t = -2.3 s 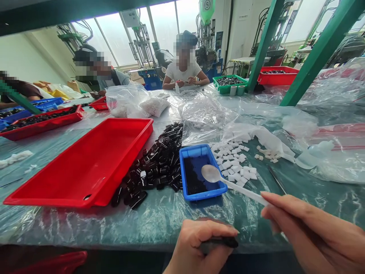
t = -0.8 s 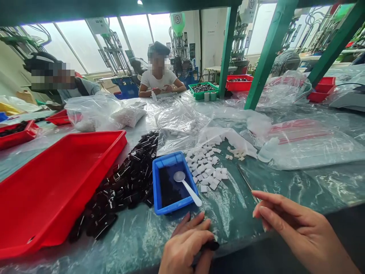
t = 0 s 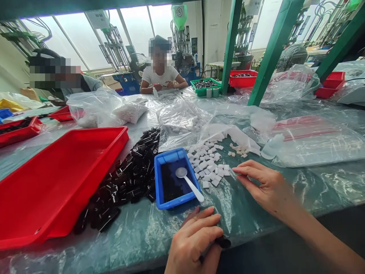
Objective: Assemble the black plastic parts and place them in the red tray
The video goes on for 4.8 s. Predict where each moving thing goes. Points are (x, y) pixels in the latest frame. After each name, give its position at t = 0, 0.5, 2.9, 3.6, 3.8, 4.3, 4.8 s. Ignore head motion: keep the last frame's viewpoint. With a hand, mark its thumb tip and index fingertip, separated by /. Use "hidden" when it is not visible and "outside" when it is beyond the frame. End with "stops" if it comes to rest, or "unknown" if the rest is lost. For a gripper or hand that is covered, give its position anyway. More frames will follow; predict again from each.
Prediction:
black plastic shell: (220, 244) hidden (210, 227) (216, 233) stops
translucent glue bottle: (272, 148) (272, 148) (271, 141) (241, 212) stops
white square pad: hidden (226, 168) (217, 223) (223, 229) stops
left hand: (211, 240)/(224, 235) (214, 239)/(230, 236) (215, 228)/(222, 224) (218, 235)/(225, 230) stops
right hand: (239, 173)/(231, 173) (228, 173)/(224, 175) (265, 141)/(267, 140) (254, 200)/(230, 197) (251, 204)/(225, 199) (252, 212)/(224, 202) (251, 215)/(225, 203)

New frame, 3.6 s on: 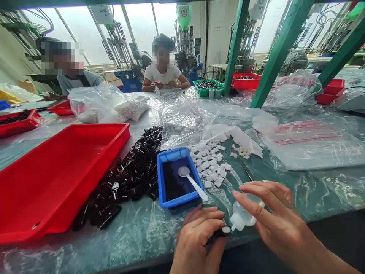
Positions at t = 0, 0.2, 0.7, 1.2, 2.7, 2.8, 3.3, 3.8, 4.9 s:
translucent glue bottle: (245, 213) (242, 213) (242, 212) (244, 211) (244, 210) (244, 210) (238, 208) (244, 208) (245, 209)
right hand: (259, 201)/(234, 198) (256, 205)/(229, 199) (257, 213)/(229, 202) (257, 216)/(230, 204) (265, 222)/(232, 209) (264, 219)/(232, 209) (254, 223)/(225, 209) (258, 220)/(231, 207) (261, 221)/(232, 209)

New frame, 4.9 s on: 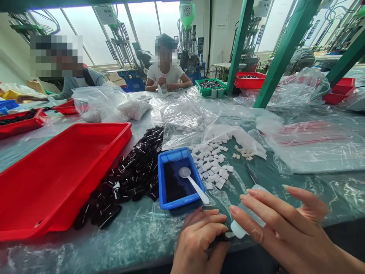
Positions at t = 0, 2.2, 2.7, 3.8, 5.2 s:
black plastic shell: (222, 238) (217, 232) (217, 232) (221, 232) (221, 235)
translucent glue bottle: (248, 214) (293, 177) stops
white square pad: (229, 234) (225, 227) (226, 226) hidden hidden
left hand: (221, 237)/(232, 234) (221, 230)/(231, 227) (222, 228)/(234, 229) (227, 232)/(239, 233) (228, 232)/(239, 233)
right hand: (264, 227)/(234, 213) (305, 191)/(317, 181) (234, 159)/(237, 156) (237, 230)/(222, 228) (247, 239)/(230, 229)

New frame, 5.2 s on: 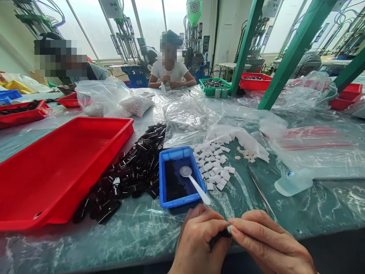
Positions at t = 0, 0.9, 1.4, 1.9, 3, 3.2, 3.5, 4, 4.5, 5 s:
black plastic shell: (221, 236) (222, 235) (222, 235) (221, 224) (221, 254) (217, 257) (214, 249) (218, 246) (224, 252) (225, 252)
small off-white insert: (230, 229) (230, 230) (229, 229) (220, 215) (217, 232) (211, 235) (202, 233) (203, 231) (210, 231) (213, 231)
small off-white insert: hidden hidden hidden hidden hidden hidden (237, 171) (245, 258) outside (236, 273)
left hand: (227, 234)/(239, 235) (228, 235)/(240, 233) (227, 235)/(241, 234) (221, 233)/(224, 214) (215, 233)/(224, 231) (218, 241)/(219, 234) (212, 238)/(208, 230) (213, 235)/(210, 227) (217, 233)/(215, 229) (219, 232)/(218, 230)

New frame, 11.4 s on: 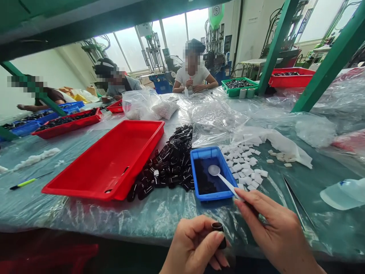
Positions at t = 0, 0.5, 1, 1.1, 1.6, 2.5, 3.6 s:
right hand: (242, 202)/(233, 191) (246, 197)/(234, 187) (247, 195)/(235, 187) (248, 195)/(236, 187) (250, 193)/(241, 186) (246, 188)/(237, 184) (258, 198)/(251, 191)

